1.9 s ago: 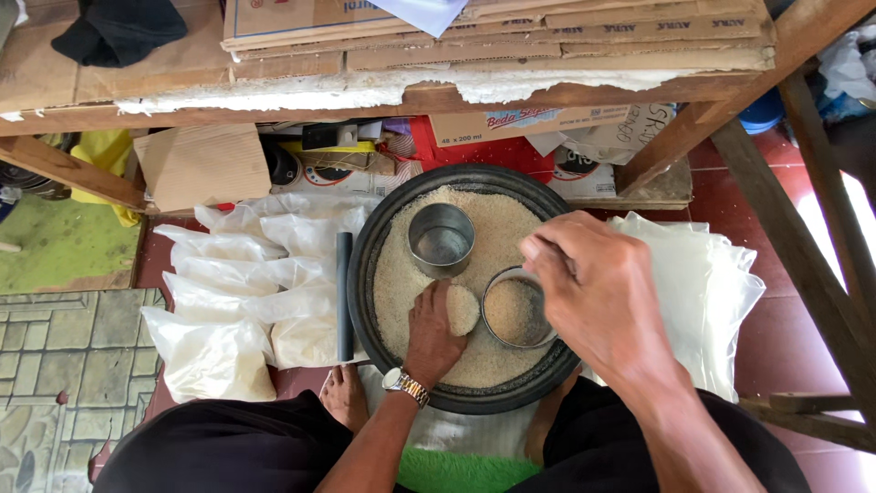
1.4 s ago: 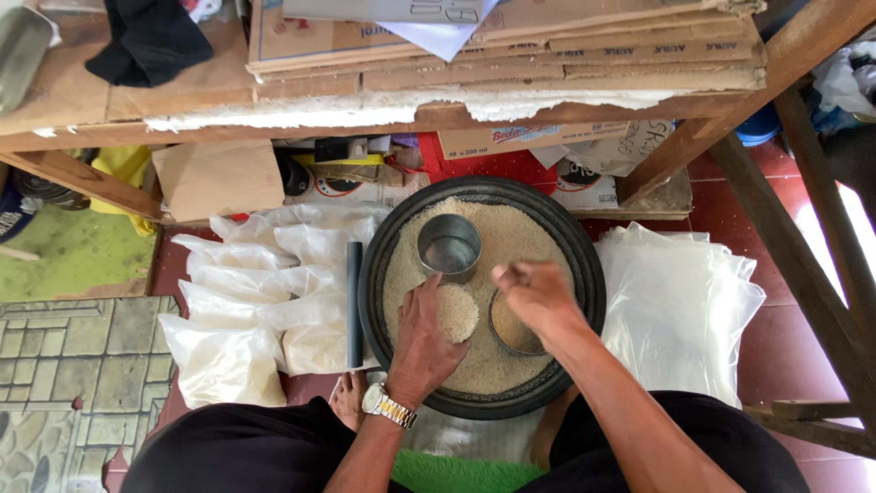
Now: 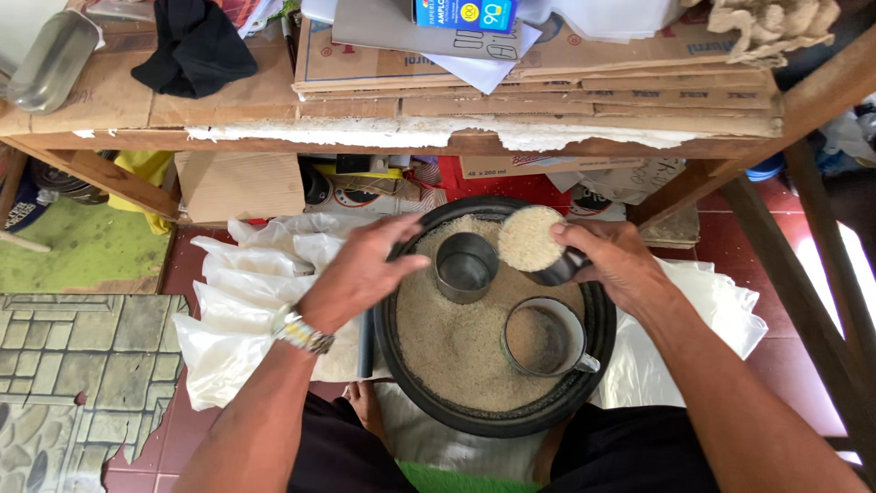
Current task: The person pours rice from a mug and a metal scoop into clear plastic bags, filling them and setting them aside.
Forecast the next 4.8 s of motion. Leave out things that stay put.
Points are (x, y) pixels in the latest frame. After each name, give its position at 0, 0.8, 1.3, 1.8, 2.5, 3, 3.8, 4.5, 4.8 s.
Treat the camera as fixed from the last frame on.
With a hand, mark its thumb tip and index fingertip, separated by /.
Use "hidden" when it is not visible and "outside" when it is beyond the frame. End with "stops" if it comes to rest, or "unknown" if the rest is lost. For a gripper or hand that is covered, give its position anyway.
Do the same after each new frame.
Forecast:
small black cup: (541, 245) (527, 244) (515, 235) (521, 224) (527, 216) (530, 217) (533, 207) stops
left hand: (425, 260)/(421, 211) (377, 222)/(370, 195) (396, 201)/(390, 176) (371, 194)/(364, 173) (403, 179)/(396, 164) (396, 185)/(390, 168) stops
right hand: (548, 232)/(555, 231) (531, 227)/(542, 225) (525, 223)/(537, 216) (523, 208)/(551, 193) (519, 212)/(556, 191) (524, 215)/(562, 191) (512, 217)/(554, 188) (510, 222)/(550, 188) (509, 224)/(547, 188)

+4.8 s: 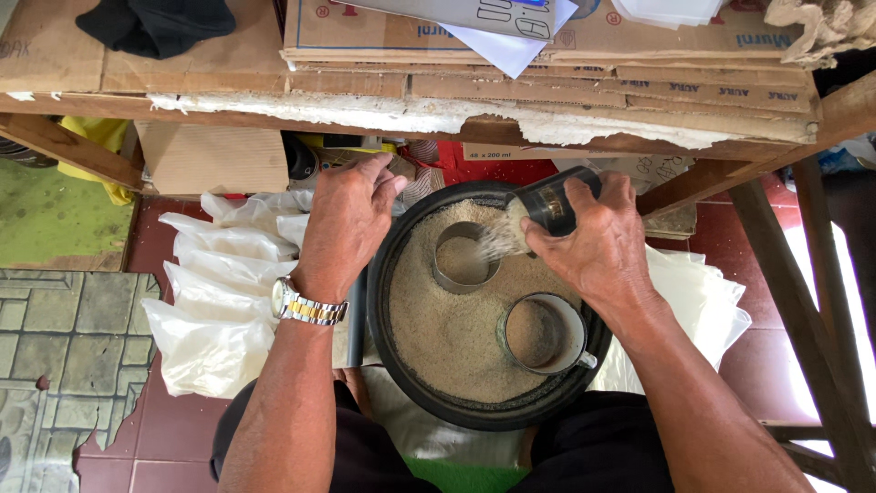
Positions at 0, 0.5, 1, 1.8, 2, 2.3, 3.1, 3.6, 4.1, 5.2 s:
small black cup: (552, 204) (545, 206) (546, 209) (546, 201) (543, 203) (535, 202) (541, 197) (531, 191) stops
right hand: (526, 224)/(569, 186) (516, 232)/(560, 190) (516, 232)/(563, 192) (514, 228)/(563, 185) (512, 230)/(555, 192) (508, 229)/(547, 190) (512, 229)/(554, 184) (506, 228)/(541, 183) (501, 231)/(534, 185) (509, 232)/(536, 187)

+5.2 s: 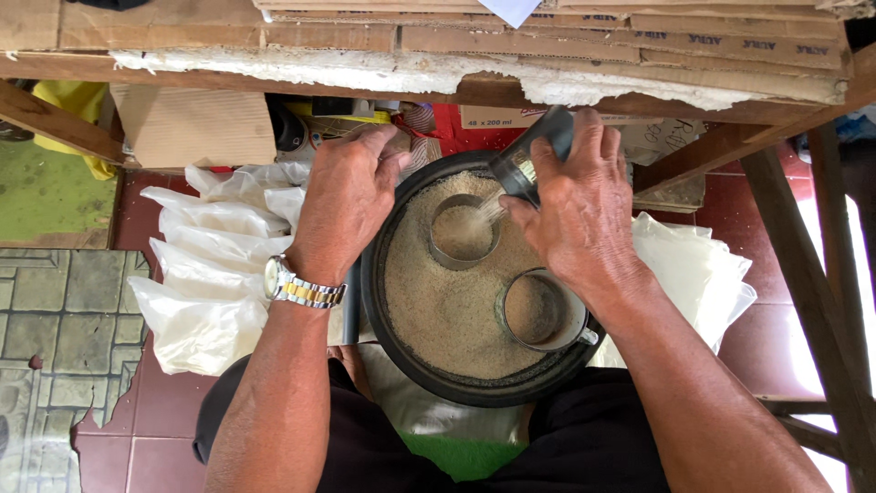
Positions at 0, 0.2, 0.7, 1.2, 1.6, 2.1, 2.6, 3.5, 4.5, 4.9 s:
small black cup: (530, 156) (521, 156) (512, 166) (491, 223) (454, 273) (416, 294) stops
green and white enamel mug: (543, 311) (543, 311) (543, 311) (543, 311) (543, 311) (543, 311) (541, 306) (550, 280) (521, 260) (509, 286)
left hand: (409, 156)/(401, 131) (409, 156)/(402, 133) (428, 193)/(427, 163) (460, 227)/(483, 189) (425, 267)/(435, 253) (398, 281)/(394, 274) (409, 283)/(393, 298) (465, 340)/(447, 320) (489, 347)/(448, 305) (495, 336)/(469, 308)
right hand: (508, 202)/(538, 152) (503, 205)/(527, 154) (495, 211)/(521, 164) (474, 243)/(492, 203) (510, 240)/(529, 205) (569, 277)/(575, 256) (573, 302)/(592, 288) (571, 273)/(589, 269) (522, 300)/(523, 297) (515, 317)/(527, 307)

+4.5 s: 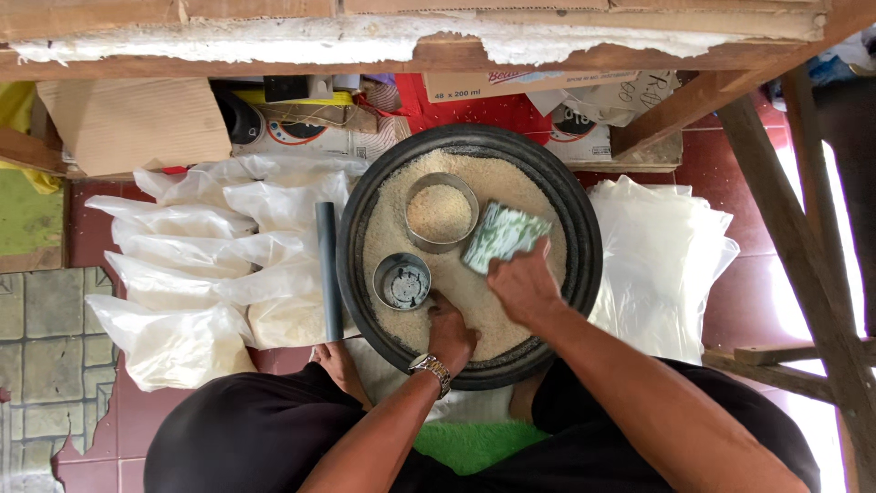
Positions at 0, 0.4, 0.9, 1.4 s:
green and white enamel mug: (505, 240) (496, 267) (515, 284) (542, 269)
left hand: (481, 330)/(436, 292) (486, 319)/(457, 293) (499, 295)/(497, 274) (397, 276)/(387, 258)
right hand: (510, 280)/(511, 277) (505, 298)/(515, 287) (531, 268)/(555, 270) (571, 265)/(593, 265)

